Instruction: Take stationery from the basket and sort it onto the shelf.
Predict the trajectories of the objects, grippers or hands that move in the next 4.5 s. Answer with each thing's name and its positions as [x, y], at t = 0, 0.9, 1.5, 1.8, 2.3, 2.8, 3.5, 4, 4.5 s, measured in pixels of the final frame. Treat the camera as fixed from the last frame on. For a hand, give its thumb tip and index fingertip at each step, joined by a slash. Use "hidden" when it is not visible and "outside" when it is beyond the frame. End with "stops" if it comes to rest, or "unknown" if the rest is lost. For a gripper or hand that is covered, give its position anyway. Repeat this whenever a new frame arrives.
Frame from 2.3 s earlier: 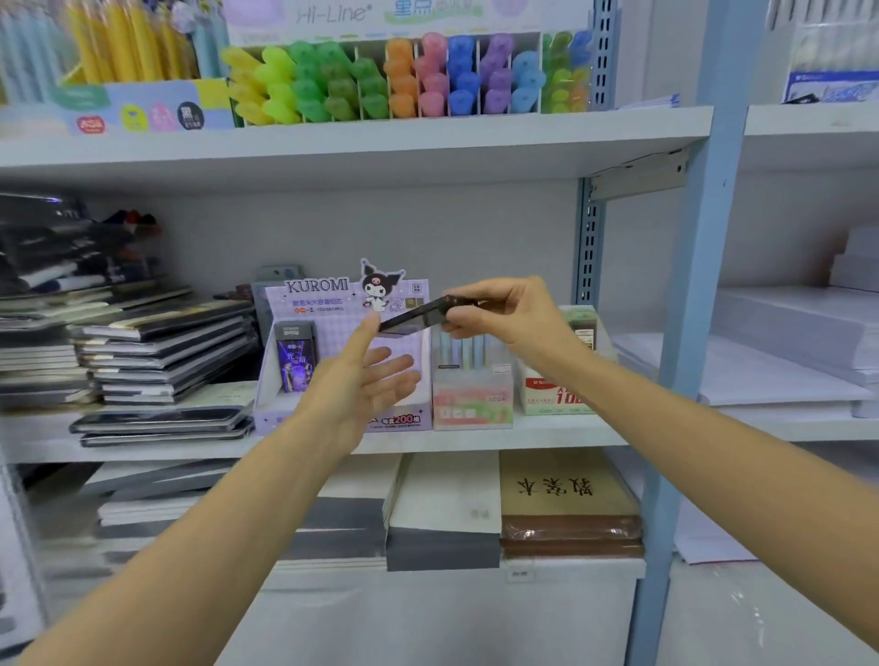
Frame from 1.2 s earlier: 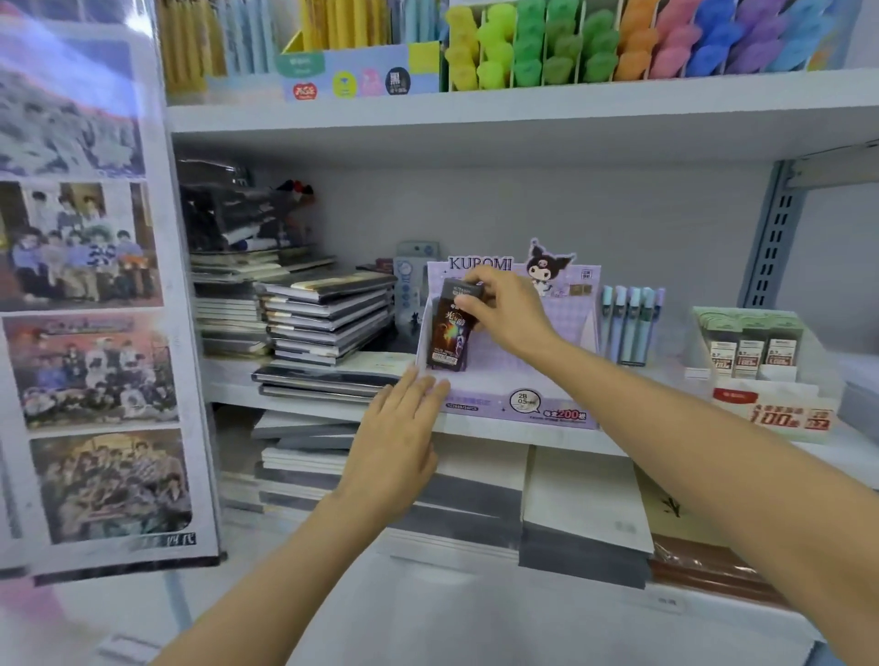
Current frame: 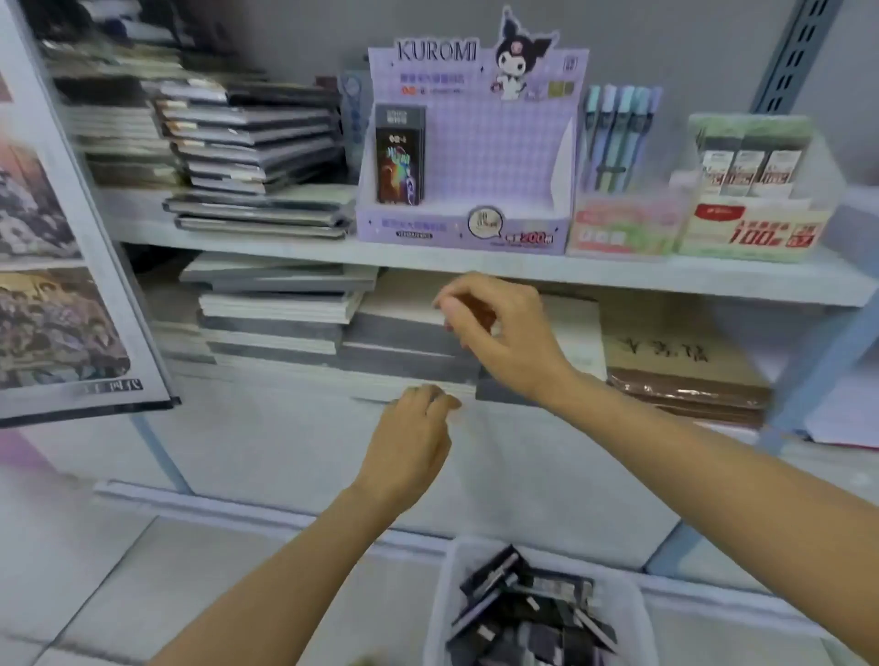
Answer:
lead box with bright orange print: hidden hidden [538, 620] [494, 614] [489, 607] [483, 606] [476, 604] [500, 604] [493, 616]
clear lead case with green cap: hidden [523, 655] [523, 655] [523, 655] [523, 655] [523, 655] outside [528, 638] [514, 615]
left hand: [436, 425]/[456, 397] [460, 626]/[461, 596] [540, 648]/[530, 647] [501, 638]/[500, 626] [494, 631]/[490, 622] [488, 630]/[485, 623] [480, 629]/[479, 623] [507, 630]/[499, 616] [512, 643]/[507, 627]
right hand: [447, 296]/[439, 306] [533, 646]/[530, 605] [543, 625]/[548, 618] [564, 647]/[566, 609] [546, 662]/[546, 603] [529, 642]/[531, 621] outside [542, 640]/[539, 631] outside/[564, 623]

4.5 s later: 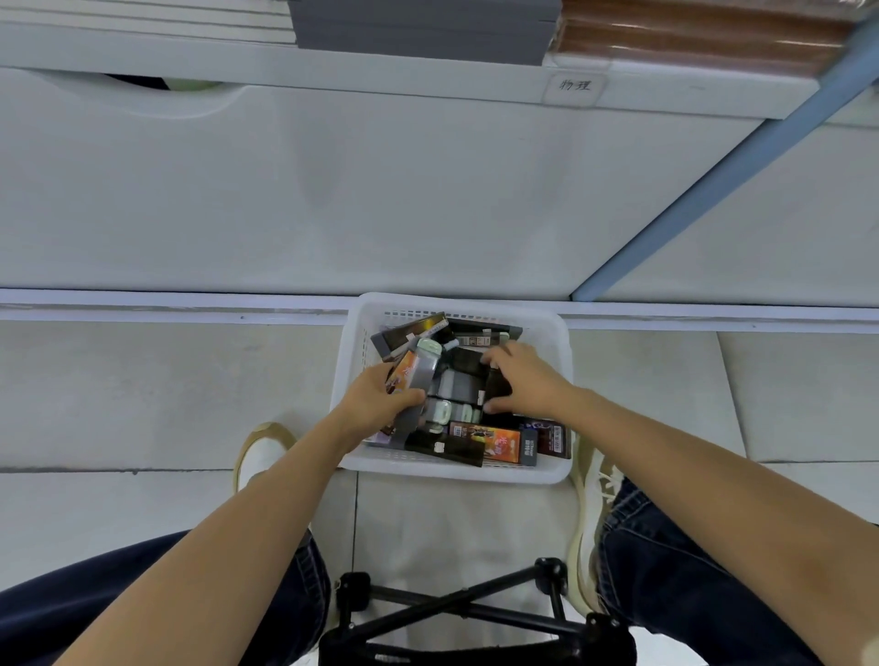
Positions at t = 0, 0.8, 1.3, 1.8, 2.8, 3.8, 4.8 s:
lead box with bright orange print: [402, 371] [368, 277] [198, 135] hidden hidden hidden hidden
clear lead case with green cap: [420, 375] [390, 277] [240, 201] hidden hidden hidden hidden
black lead box with dark brown print: [497, 387] [444, 282] [361, 152] hidden hidden hidden hidden
left hand: [424, 392]/[419, 378] [420, 296]/[414, 292] [326, 148]/[317, 139] unknown
right hand: [484, 406]/[483, 360] [461, 277]/[451, 237] [430, 145]/[398, 207] unknown

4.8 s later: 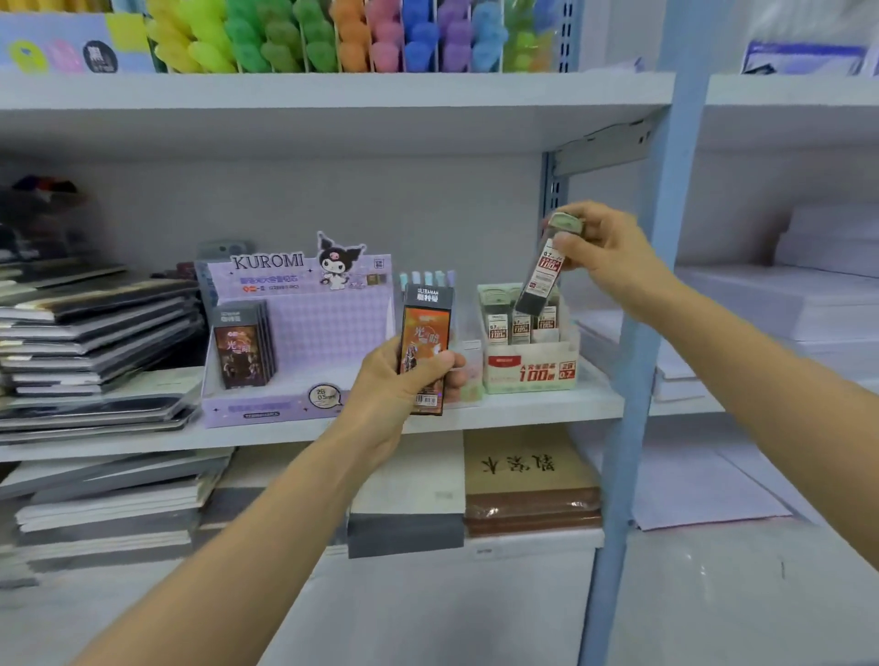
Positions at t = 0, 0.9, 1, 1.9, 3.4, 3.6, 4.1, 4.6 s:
lead box with bright orange print: [426, 346] [439, 360] [439, 360] [244, 336] [247, 351] [248, 350] [239, 364] hidden
clear lead case with green cap: [545, 265] [523, 323] [523, 323] hidden hidden hidden hidden hidden
left hand: [451, 356]/[449, 347] [464, 366]/[455, 352] [464, 365]/[455, 350] [224, 474]/[224, 403] [228, 462]/[229, 393] [236, 459]/[229, 386] [361, 663]/[373, 633] outside
right hand: [553, 239]/[544, 226] [514, 268]/[510, 257] [475, 279]/[467, 265] [247, 306]/[248, 303] [231, 335]/[228, 313] [238, 347]/[229, 309] [424, 596]/[414, 603] outside

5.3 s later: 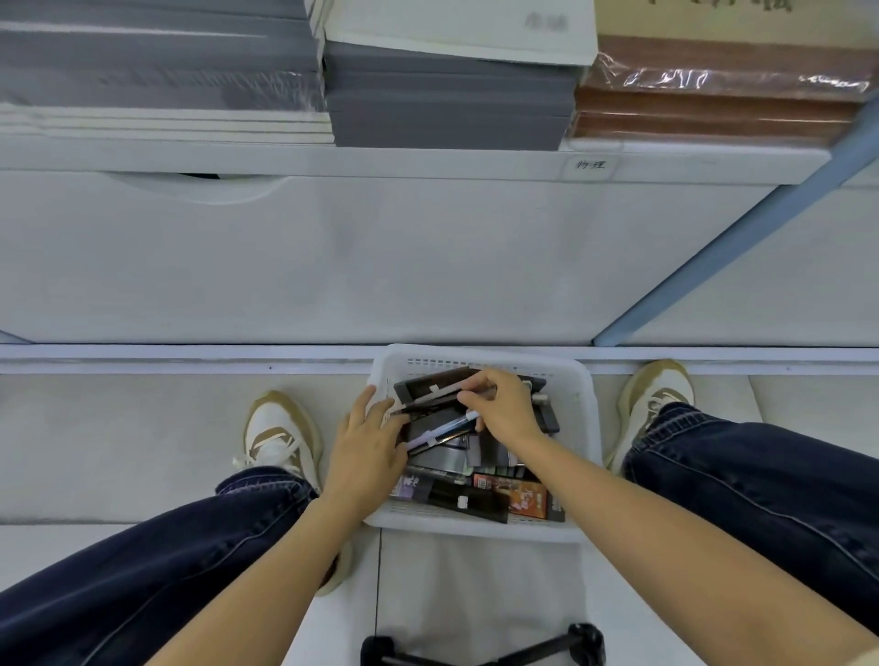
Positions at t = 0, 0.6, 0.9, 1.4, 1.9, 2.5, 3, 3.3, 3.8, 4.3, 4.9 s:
light blue mechanical pencil: [439, 431] [390, 400] [387, 399] [388, 388] [370, 377] [348, 364] [343, 372] [349, 371] [394, 298] outside hidden
black lead box with purple print: hidden [441, 401] [435, 402] [453, 382] [438, 401] [378, 416] [365, 435] [367, 437] [388, 387] [417, 243] hidden
black lead box with amber print: hidden [431, 385] [429, 387] [452, 352] [403, 392] [370, 373] [364, 384] [372, 385] [410, 327] [350, 57] hidden
clear lead case with green cap: hidden hidden hidden hidden hidden hidden [425, 470] [439, 450] [483, 375] [654, 41] hidden
clear lead case with green cap: hidden hidden hidden hidden hidden hidden hidden [432, 435] [458, 363] [559, 139] hidden
left hand: [404, 437]/[405, 410] [392, 410]/[388, 431] [392, 404]/[385, 426] [405, 399]/[402, 413] [436, 386]/[432, 394] [394, 387]/[393, 392] [386, 403]/[383, 410] [390, 408]/[387, 419] [447, 368]/[422, 363] [568, 199]/[503, 177] unknown
right hand: [464, 392]/[465, 389] [444, 416]/[444, 371] [448, 406]/[444, 369] [480, 380]/[480, 367] [456, 429]/[449, 410] [473, 414]/[472, 404] [442, 468]/[442, 452] [453, 449]/[454, 439] [477, 342]/[494, 357] [697, 16]/outside unknown

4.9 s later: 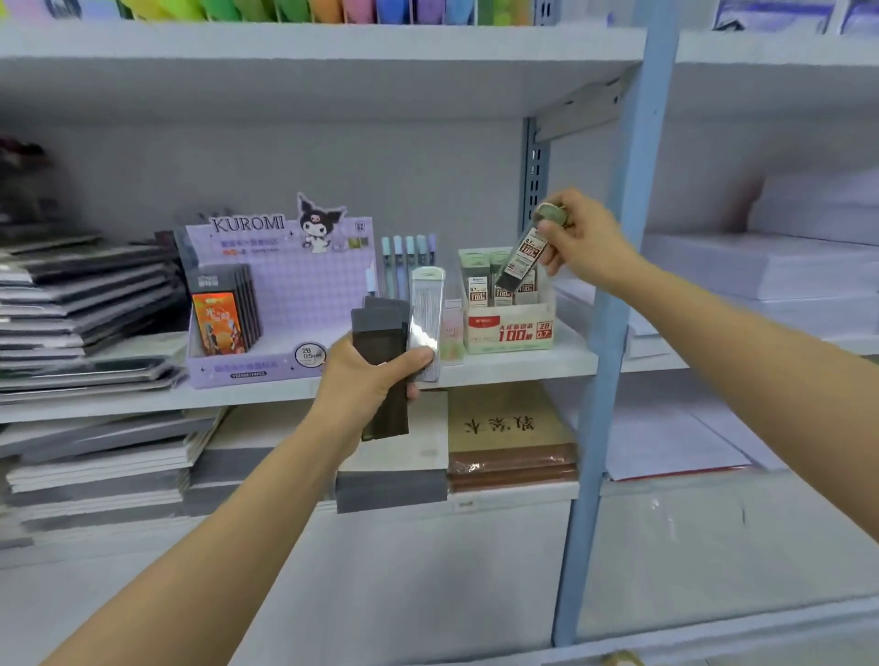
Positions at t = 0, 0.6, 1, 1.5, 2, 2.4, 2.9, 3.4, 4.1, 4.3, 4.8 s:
light blue mechanical pencil: [372, 286] [381, 276] [400, 276] [390, 283] [389, 280] [394, 285] [385, 281] [294, 292] [75, 314] [59, 325] [84, 326]
black lead box with purple print: [382, 375] [388, 360] [405, 363] [403, 362] [408, 356] [418, 357] [416, 355] [325, 353] [212, 290] [223, 305] [210, 317]
black lead box with amber print: [390, 306] [399, 297] [415, 296] hidden hidden hidden [391, 320] [298, 346] [124, 382] [108, 394] [125, 393]
clear lead case with green cap: [529, 250] [504, 283] [503, 282] [502, 280] [500, 279] [500, 279] [500, 279] [500, 279] hidden hidden hidden
clear lead case with green cap: [426, 323] [432, 315] [451, 319] [458, 305] [529, 246] [514, 274] hidden hidden [496, 283] stops
left hand: [429, 347]/[409, 337] [433, 338]/[417, 327] [449, 334]/[432, 325] [434, 334]/[434, 331] [439, 327]/[433, 333] [432, 341]/[444, 336] [433, 335]/[433, 328] [324, 309]/[355, 333] [121, 341]/[159, 351] [103, 351]/[145, 360] [128, 354]/[163, 361]
right hand: [544, 224]/[538, 220] [502, 257]/[497, 253] [446, 280]/[434, 273] [448, 272]/[451, 267] [537, 224]/[526, 213] [515, 252]/[496, 242] [423, 272]/[430, 275] [319, 300]/[337, 293] [234, 269]/[220, 240] [235, 283]/[218, 257] [212, 301]/[194, 271]

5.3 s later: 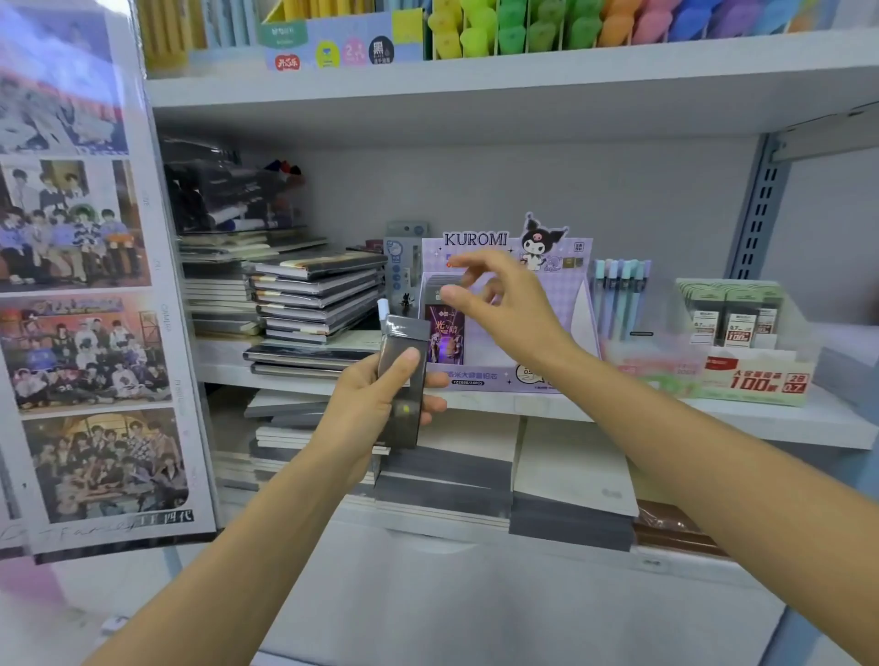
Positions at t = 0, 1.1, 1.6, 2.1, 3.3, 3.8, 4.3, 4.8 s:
light blue mechanical pencil: [383, 312] [450, 350] [425, 340] [424, 341] [698, 303] [695, 271] [667, 296] [653, 304]
black lead box with amber print: [402, 382] [516, 286] [495, 304] [482, 309] [498, 305] stops
left hand: [416, 347]/[430, 356] [451, 355]/[463, 350] [423, 349]/[443, 349] [423, 351]/[442, 348] [586, 381]/[571, 330] [621, 367]/[636, 319] [613, 366]/[632, 319] [623, 368]/[637, 314]
right hand: [442, 292]/[444, 273] [525, 263]/[523, 244] [496, 282]/[487, 263] [479, 291]/[476, 271] [723, 267]/[714, 274] [720, 230]/[713, 234] [672, 260]/[668, 263] [655, 277]/[659, 263]

